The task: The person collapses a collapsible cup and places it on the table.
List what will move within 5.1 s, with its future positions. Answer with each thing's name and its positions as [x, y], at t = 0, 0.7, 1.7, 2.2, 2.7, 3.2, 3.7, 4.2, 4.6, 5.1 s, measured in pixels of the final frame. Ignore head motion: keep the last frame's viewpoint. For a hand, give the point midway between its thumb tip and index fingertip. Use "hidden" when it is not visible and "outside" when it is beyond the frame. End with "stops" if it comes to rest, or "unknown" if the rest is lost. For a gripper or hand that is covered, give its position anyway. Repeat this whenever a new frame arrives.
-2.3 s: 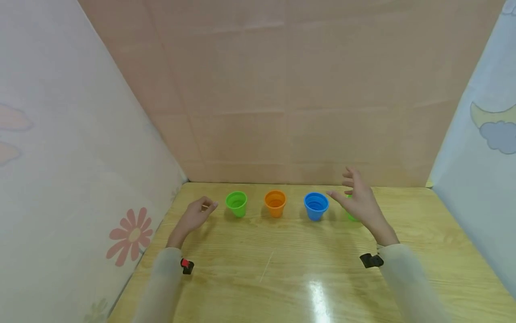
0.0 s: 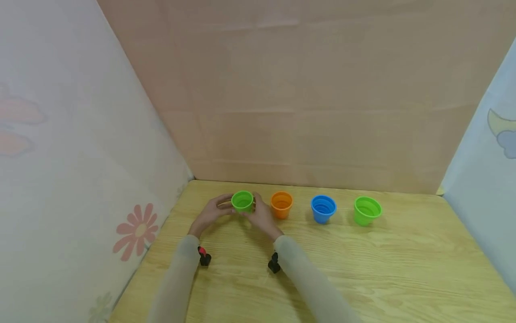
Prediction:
green collapsible cup: [243, 202] [242, 204] [248, 212] [269, 221] [295, 231] [311, 236] [314, 237] [315, 238] [312, 242] [309, 251]
left hand: [238, 204] [239, 206] [245, 213] [266, 223] [293, 232] [308, 238] [312, 239] [314, 238] [312, 240] [309, 246]
right hand: [249, 204] [247, 208] [253, 214] [275, 224] [304, 235] [321, 241] [324, 242] [325, 241] [323, 242] [322, 245]

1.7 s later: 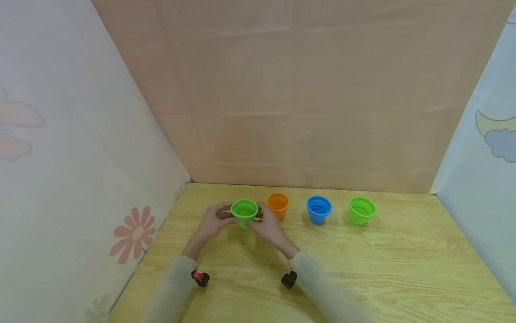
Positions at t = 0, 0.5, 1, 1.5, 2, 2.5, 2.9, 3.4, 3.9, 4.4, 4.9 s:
green collapsible cup: [244, 213] [265, 221] [291, 231] [307, 235] [310, 236] [311, 238] [308, 242] [305, 250] stops
left hand: [242, 214] [262, 223] [289, 232] [304, 238] [308, 238] [309, 238] [308, 240] [305, 245] [303, 246] [300, 241] [304, 242]
right hand: [250, 215] [271, 224] [300, 235] [316, 240] [320, 241] [320, 241] [319, 241] [318, 244] [316, 246] [318, 247] [318, 254]

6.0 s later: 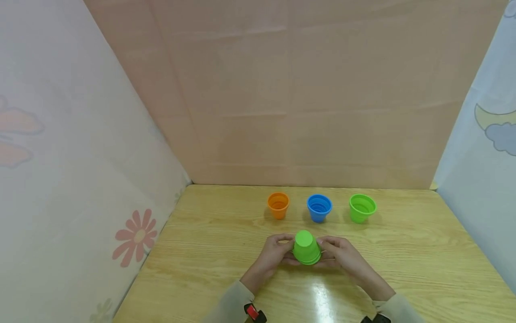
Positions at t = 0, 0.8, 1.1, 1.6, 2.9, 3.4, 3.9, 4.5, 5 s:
right hand: [319, 245] [319, 245] [317, 248] [315, 252] [318, 253] [317, 254] [312, 259] [312, 253] [318, 250]

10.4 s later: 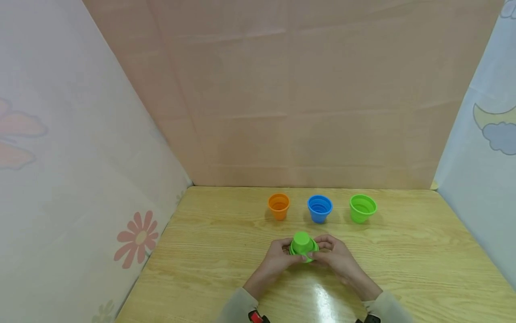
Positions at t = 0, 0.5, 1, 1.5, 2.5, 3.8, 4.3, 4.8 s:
green collapsible cup: [304, 247] [305, 250] [305, 250] [305, 251] [306, 254] [309, 265] [308, 263] [304, 257]
right hand: [316, 251] [318, 251] [320, 249] [318, 249] [317, 251] [320, 261] [318, 259] [314, 259]

